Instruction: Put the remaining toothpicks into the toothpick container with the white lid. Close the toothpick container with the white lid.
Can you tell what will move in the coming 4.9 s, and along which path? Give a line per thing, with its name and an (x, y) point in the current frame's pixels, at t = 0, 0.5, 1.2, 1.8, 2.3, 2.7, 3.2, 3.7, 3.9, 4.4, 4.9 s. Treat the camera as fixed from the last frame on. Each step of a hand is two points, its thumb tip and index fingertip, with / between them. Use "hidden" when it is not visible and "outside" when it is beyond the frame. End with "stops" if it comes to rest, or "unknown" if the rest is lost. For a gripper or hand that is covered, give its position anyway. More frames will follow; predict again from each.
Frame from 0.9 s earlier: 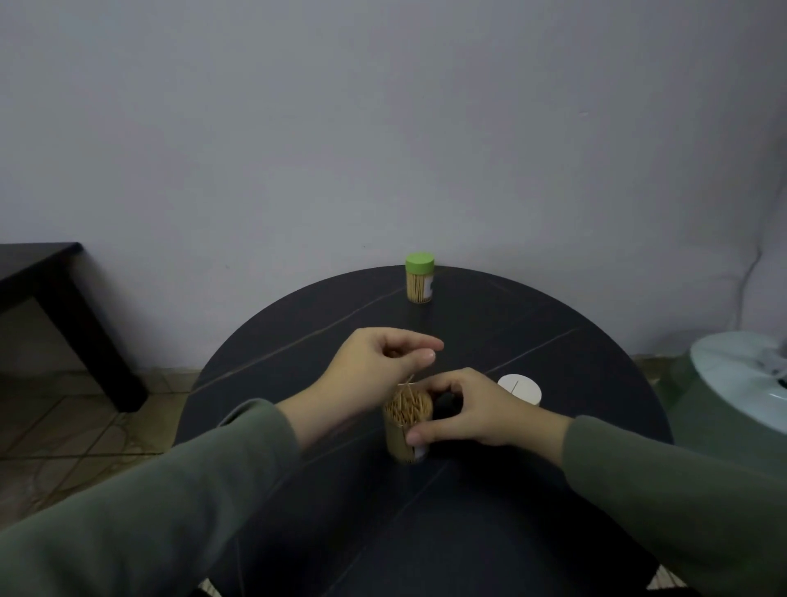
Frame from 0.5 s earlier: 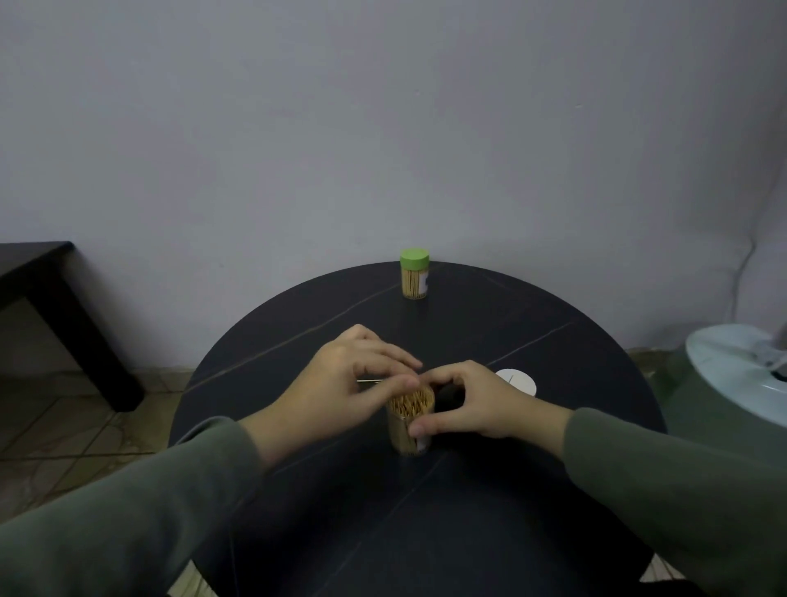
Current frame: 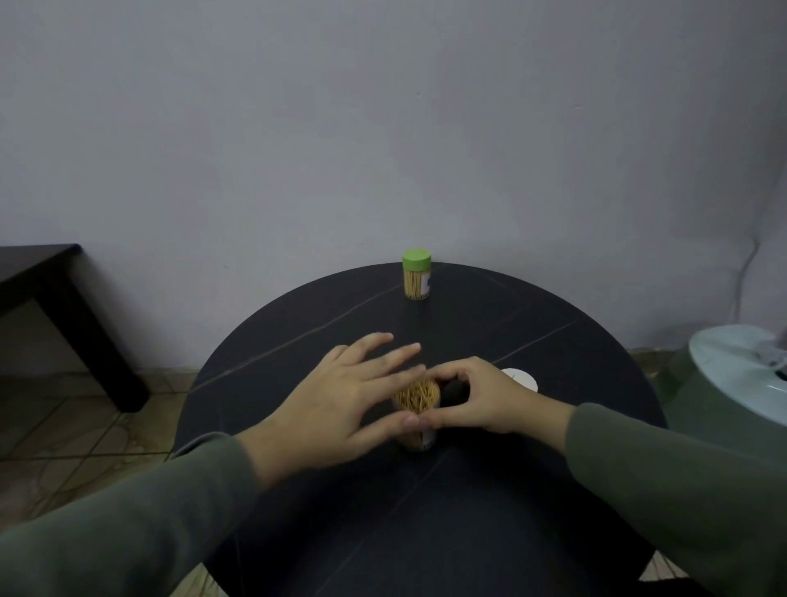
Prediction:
clear toothpick container (for white lid): (417, 412) (422, 412) (426, 418) (433, 414) (436, 412) (436, 413) (437, 412) (440, 412) (441, 415) (502, 420) (495, 402)
white round lid: (520, 380) (520, 380) (520, 380) (520, 380) (520, 380) (520, 380) (520, 380) (520, 380) (520, 380) (504, 377) (460, 352)
single wooden toothpick: hidden hidden (408, 378) (416, 357) (452, 338) (442, 372) hidden hidden hidden hidden hidden
left hand: (415, 409)/(425, 361) (418, 427)/(438, 392) (392, 369)/(395, 365) (397, 351)/(408, 347) (440, 358)/(452, 327) (434, 383)/(448, 355) (431, 383)/(443, 377) (423, 377)/(439, 373) (419, 335)/(442, 336) (491, 394)/(524, 371) (471, 364)/(458, 333)
right hand: (415, 415)/(401, 386) (417, 418)/(410, 391) (415, 431)/(437, 396) (421, 428)/(444, 391) (421, 424)/(434, 390) (420, 424)/(436, 392) (420, 422)/(440, 395) (422, 422)/(444, 395) (422, 429)/(453, 400) (479, 431)/(498, 398) (475, 414)/(503, 391)

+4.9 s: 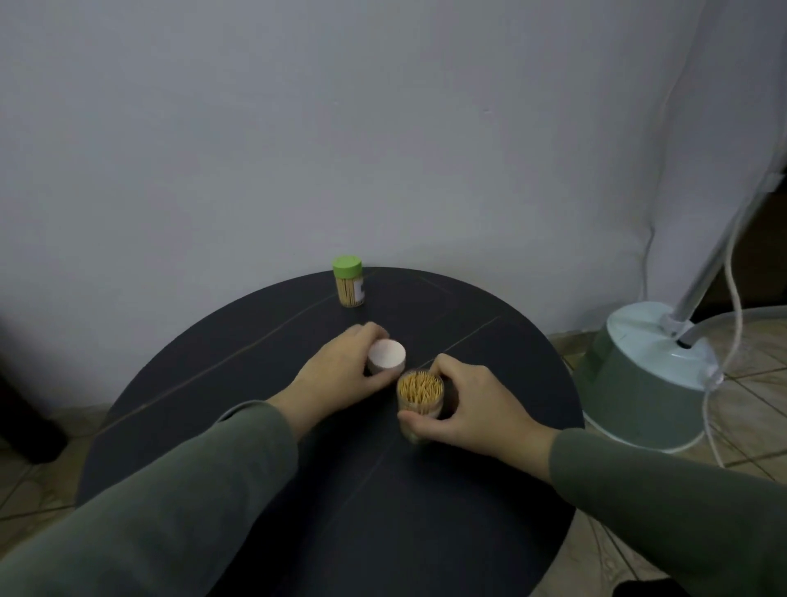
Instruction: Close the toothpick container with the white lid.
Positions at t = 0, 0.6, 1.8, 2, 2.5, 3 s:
clear toothpick container (for white lid): (421, 404) (354, 382) (341, 377) (317, 342) (315, 291) (327, 262)
white round lid: (386, 357) (349, 345) (335, 351) (310, 316) (308, 269) (322, 243)
toothpick container with green lid: (349, 282) (349, 282) (349, 282) (349, 282) (350, 273) (351, 253)
left hand: (401, 367)/(388, 338) (357, 364)/(357, 330) (355, 385)/(327, 326) (332, 346)/(303, 314) (324, 291)/(302, 275) (334, 262)/(317, 251)
right hand: (401, 418)/(428, 392) (346, 385)/(347, 365) (356, 398)/(337, 353) (358, 352)/(358, 315) (341, 285)/(358, 273) (341, 266)/(357, 258)

